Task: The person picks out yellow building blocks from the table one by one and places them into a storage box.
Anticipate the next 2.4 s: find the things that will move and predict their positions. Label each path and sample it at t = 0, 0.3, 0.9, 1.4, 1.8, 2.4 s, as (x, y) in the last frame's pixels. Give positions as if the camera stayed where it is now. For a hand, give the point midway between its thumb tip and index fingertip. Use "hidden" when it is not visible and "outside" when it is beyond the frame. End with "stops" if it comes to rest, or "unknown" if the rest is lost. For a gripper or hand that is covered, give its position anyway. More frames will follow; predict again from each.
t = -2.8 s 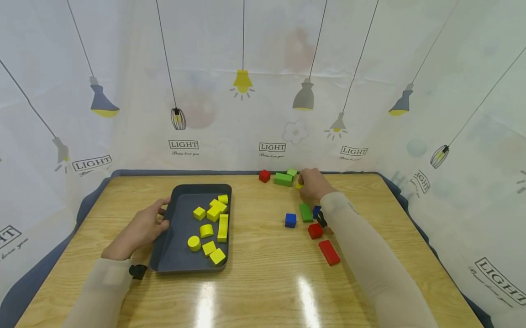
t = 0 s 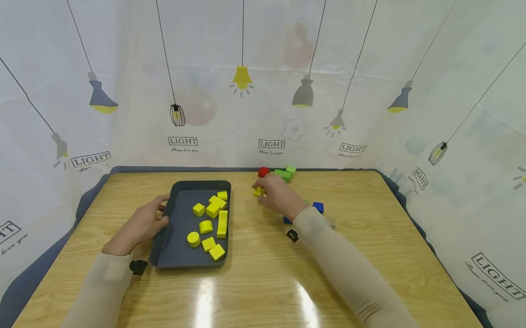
small yellow block: (258, 192) (251, 195) (234, 205) (218, 220) (205, 236) (195, 249)
right hand: (256, 193) (248, 196) (233, 206) (218, 221) (206, 234) (197, 247)

